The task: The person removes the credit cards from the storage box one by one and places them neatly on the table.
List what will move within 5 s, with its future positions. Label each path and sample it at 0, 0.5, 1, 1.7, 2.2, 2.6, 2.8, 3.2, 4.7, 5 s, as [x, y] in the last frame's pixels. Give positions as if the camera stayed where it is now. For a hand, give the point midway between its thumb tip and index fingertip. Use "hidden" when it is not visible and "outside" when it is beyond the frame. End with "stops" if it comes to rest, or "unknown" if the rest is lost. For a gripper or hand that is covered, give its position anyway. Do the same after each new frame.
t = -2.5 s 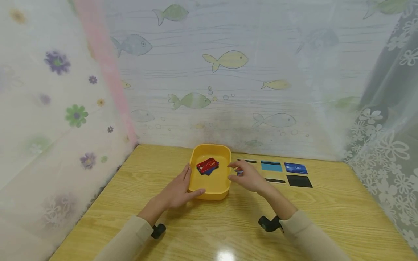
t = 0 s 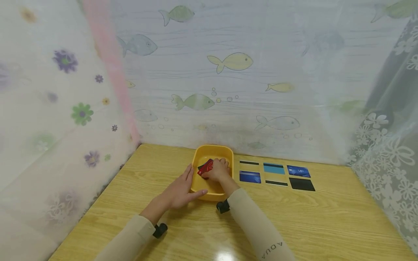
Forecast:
red VIP card: [208, 167] [208, 168] [208, 167] [207, 166] [210, 165] [212, 168] [213, 169] [216, 172] [228, 178] [231, 178]
right hand: [205, 170] [207, 167] [208, 165] [208, 160] [209, 159] [211, 161] [212, 162] [216, 164] [229, 169] [233, 171]

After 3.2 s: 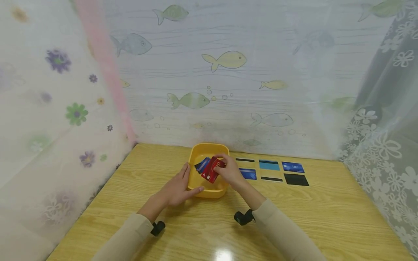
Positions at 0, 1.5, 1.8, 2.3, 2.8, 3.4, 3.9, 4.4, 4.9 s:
red VIP card: [212, 170] [224, 175] [227, 175] [236, 174] [250, 178] [247, 186] stops
right hand: [212, 162] [225, 166] [229, 168] [238, 170] [252, 174] [250, 183] stops

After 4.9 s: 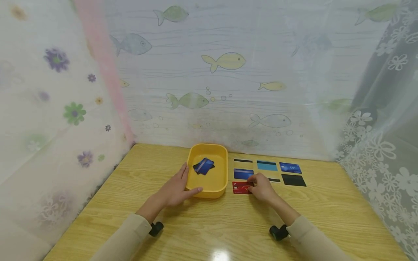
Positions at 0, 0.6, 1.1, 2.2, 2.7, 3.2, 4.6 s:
right hand: [246, 185] [237, 171] [220, 167] [204, 162] [204, 163] [203, 168] [207, 161]

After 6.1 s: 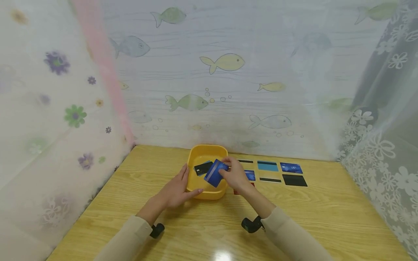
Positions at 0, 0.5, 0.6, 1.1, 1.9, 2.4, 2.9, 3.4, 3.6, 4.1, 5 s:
blue card with silver stripe: [216, 173] [223, 177] [224, 178] [227, 179] [235, 177] [250, 180] [262, 184] [271, 188] [273, 190] [272, 192] [271, 193]
right hand: [218, 166] [223, 169] [224, 169] [228, 175] [236, 175] [250, 177] [262, 181] [272, 186] [273, 188] stops

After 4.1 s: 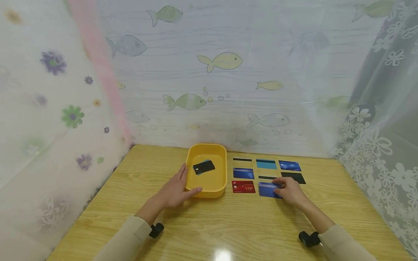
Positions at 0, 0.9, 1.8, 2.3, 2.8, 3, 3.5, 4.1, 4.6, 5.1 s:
right hand: [271, 187] [271, 188] [271, 188] [262, 185] [246, 181] [239, 179] [222, 177] [203, 174] [199, 169] [201, 166]

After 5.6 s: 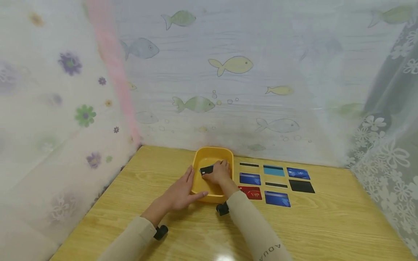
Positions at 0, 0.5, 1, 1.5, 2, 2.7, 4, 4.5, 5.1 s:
black chip card: [208, 170] [209, 168] [207, 169] [208, 170] [209, 169] [217, 175] [237, 182] [263, 183] [291, 185]
right hand: [209, 170] [209, 167] [207, 166] [210, 164] [211, 162] [221, 168] [240, 177] [265, 178] [294, 181]

